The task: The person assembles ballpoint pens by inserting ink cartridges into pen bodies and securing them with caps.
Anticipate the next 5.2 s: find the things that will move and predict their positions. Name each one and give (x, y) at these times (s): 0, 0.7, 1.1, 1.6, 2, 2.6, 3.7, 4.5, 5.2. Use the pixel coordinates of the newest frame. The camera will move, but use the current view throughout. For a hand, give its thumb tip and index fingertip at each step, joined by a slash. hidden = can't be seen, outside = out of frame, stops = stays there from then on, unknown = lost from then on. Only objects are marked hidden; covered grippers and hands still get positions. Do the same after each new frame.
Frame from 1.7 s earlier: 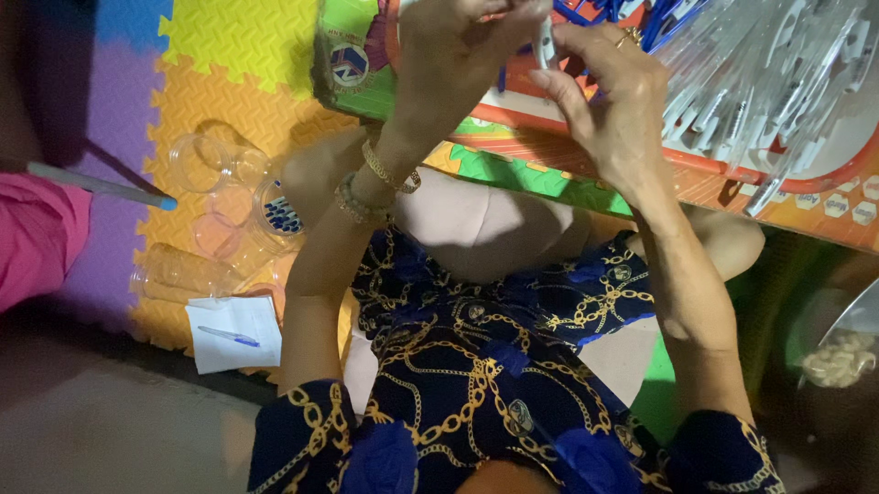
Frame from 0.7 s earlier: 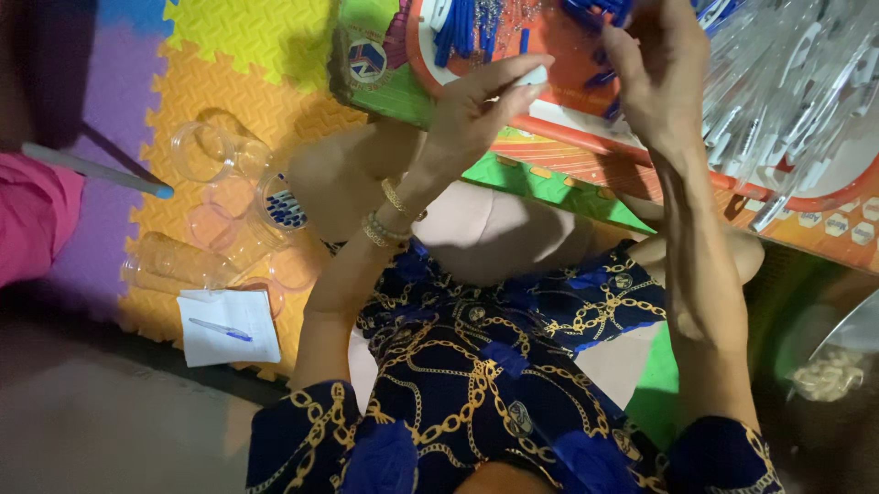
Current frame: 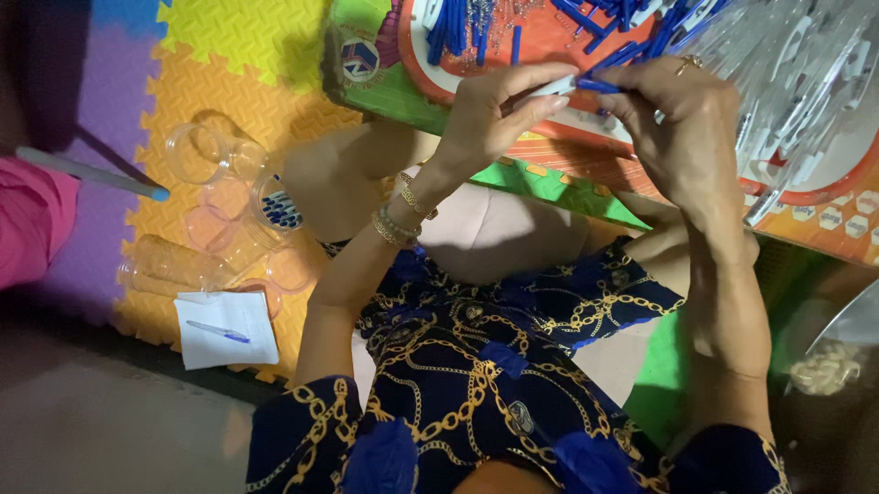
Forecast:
clear pen barrel with white clip: (544, 91) (543, 116) (545, 108) (546, 108) (547, 112) (544, 130) (555, 119) (562, 131) (557, 134)
short blue pen tube: (599, 85) (587, 114) (613, 99) (607, 98) (593, 116) (618, 115) (598, 107) (608, 125) (600, 126)
left hand: (559, 104)/(570, 71) (561, 127)/(574, 98) (560, 117)/(577, 93) (567, 120)/(578, 91) (566, 124)/(579, 96) (557, 141)/(581, 109) (567, 134)/(575, 109) (572, 148)/(590, 117) (563, 148)/(571, 133)
right hand: (595, 93)/(591, 74) (597, 116)/(588, 98) (595, 125)/(614, 91) (622, 118)/(620, 89) (616, 124)/(600, 110) (634, 113)/(635, 93) (611, 108)/(607, 106) (620, 108)/(624, 125) (600, 132)/(603, 138)

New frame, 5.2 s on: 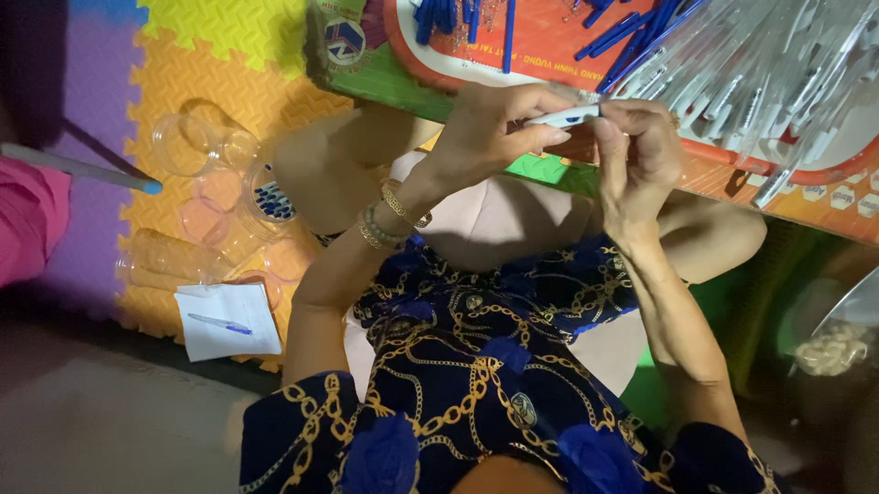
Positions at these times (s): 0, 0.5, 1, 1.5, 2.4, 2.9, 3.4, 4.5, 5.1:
clear pen barrel with white clip: (555, 119) (546, 124) (546, 124) (548, 132) (542, 134) (535, 135) (539, 135) (547, 133) (530, 131)
short blue pen tube: (600, 110) (601, 118) (600, 118) (592, 129) (612, 133) (605, 134) (597, 135) (591, 129) hidden
left hand: (561, 134)/(570, 118) (556, 142)/(568, 117) (554, 138)/(564, 117) (557, 147)/(564, 132) (545, 143)/(560, 129) (532, 146)/(548, 135) (535, 146)/(547, 127) (545, 144)/(556, 129) (528, 145)/(539, 132)
right hand: (601, 116)/(604, 122) (621, 108)/(623, 115) (624, 116)/(619, 114) (601, 123)/(600, 128) (659, 121)/(653, 142) (650, 128)/(649, 136) (626, 127)/(624, 140) (602, 127)/(598, 128) (574, 140)/(568, 113)

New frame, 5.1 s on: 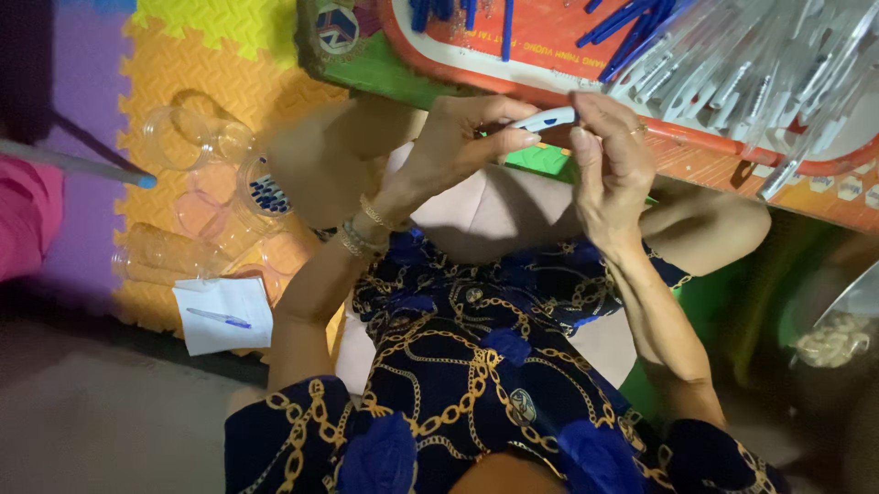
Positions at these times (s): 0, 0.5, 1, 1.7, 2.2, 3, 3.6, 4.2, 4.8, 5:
clear pen barrel with white clip: (536, 122) (193, 65) (217, 154) hidden hidden hidden hidden hidden hidden hidden
thin blue ink cartridge: hidden hidden hidden hidden hidden (784, 7) (743, 15) (720, 16) (627, 35) outside
left hand: (534, 137)/(545, 123) (210, 56)/(178, 38) (225, 162)/(230, 161) (245, 160)/(234, 160) (385, 61)/(399, 33) (567, 7)/(597, 0) (612, 29)/(637, 11) (610, 42)/(638, 16) (605, 62)/(629, 40) (602, 49)/(610, 36)
right hand: (582, 132)/(576, 103) (722, 166)/(721, 152) (702, 156)/(694, 150) outside unknown

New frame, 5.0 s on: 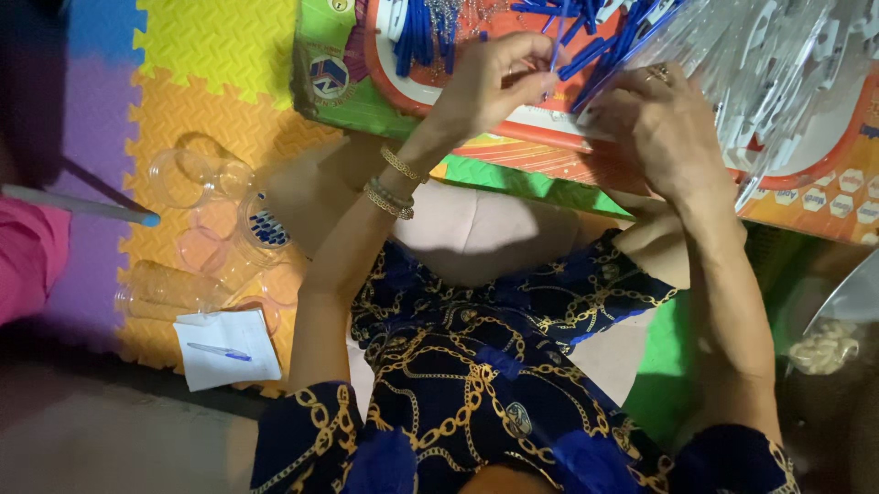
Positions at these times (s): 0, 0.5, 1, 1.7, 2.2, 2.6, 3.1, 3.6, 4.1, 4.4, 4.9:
thin blue ink cartridge: (559, 37) (531, 29) (521, 15) (539, 14) (488, 11) hidden hidden hidden hidden hidden hidden
clear pen barrel with white clip: hidden (582, 86) (588, 56) (539, 61) (498, 34) (470, 78) (481, 100) (511, 91) (516, 101) (522, 102) (523, 113)
short blue pen tube: hidden hidden hidden hidden hidden hidden (569, 38) (610, 72) (582, 96) (602, 74) (603, 96)
left hand: (558, 82)/(564, 69) (544, 52)/(553, 45) (536, 38)/(544, 34) (536, 28)/(514, 57) (515, 47)/(516, 40) (482, 39)/(493, 5) (500, 71)/(502, 20) (533, 104)/(545, 61) (541, 114)/(559, 81) (541, 121)/(558, 79) (550, 127)/(566, 91)
right hand: (586, 128)/(595, 109) (561, 114)/(595, 69) (603, 33)/(599, 33) (527, 70)/(533, 55) (508, 72)/(512, 56) (496, 74)/(502, 71) (574, 64)/(568, 65) (621, 76)/(626, 66) (605, 98)/(611, 92) (639, 80)/(635, 79) (630, 101)/(628, 98)

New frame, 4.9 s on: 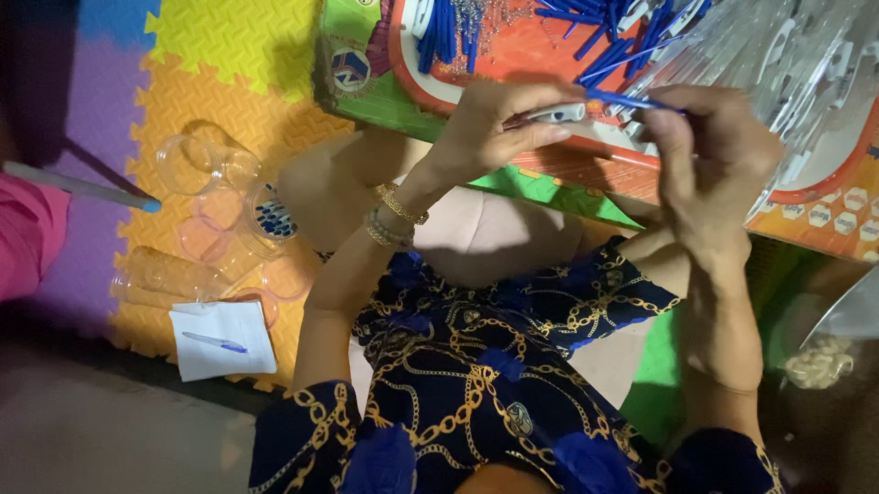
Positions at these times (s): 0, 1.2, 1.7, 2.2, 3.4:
clear pen barrel with white clip: (547, 115) (556, 125) (554, 127) (554, 132) hidden
short blue pen tube: (629, 102) (634, 109) (614, 114) hidden hidden
left hand: (573, 130)/(591, 96) (566, 143)/(572, 112) (560, 147)/(567, 112) (569, 142)/(572, 118) unknown
right hand: (656, 108)/(653, 105) (629, 101)/(640, 107) (616, 110)/(619, 94) (604, 116)/(610, 125) (684, 99)/(681, 94)

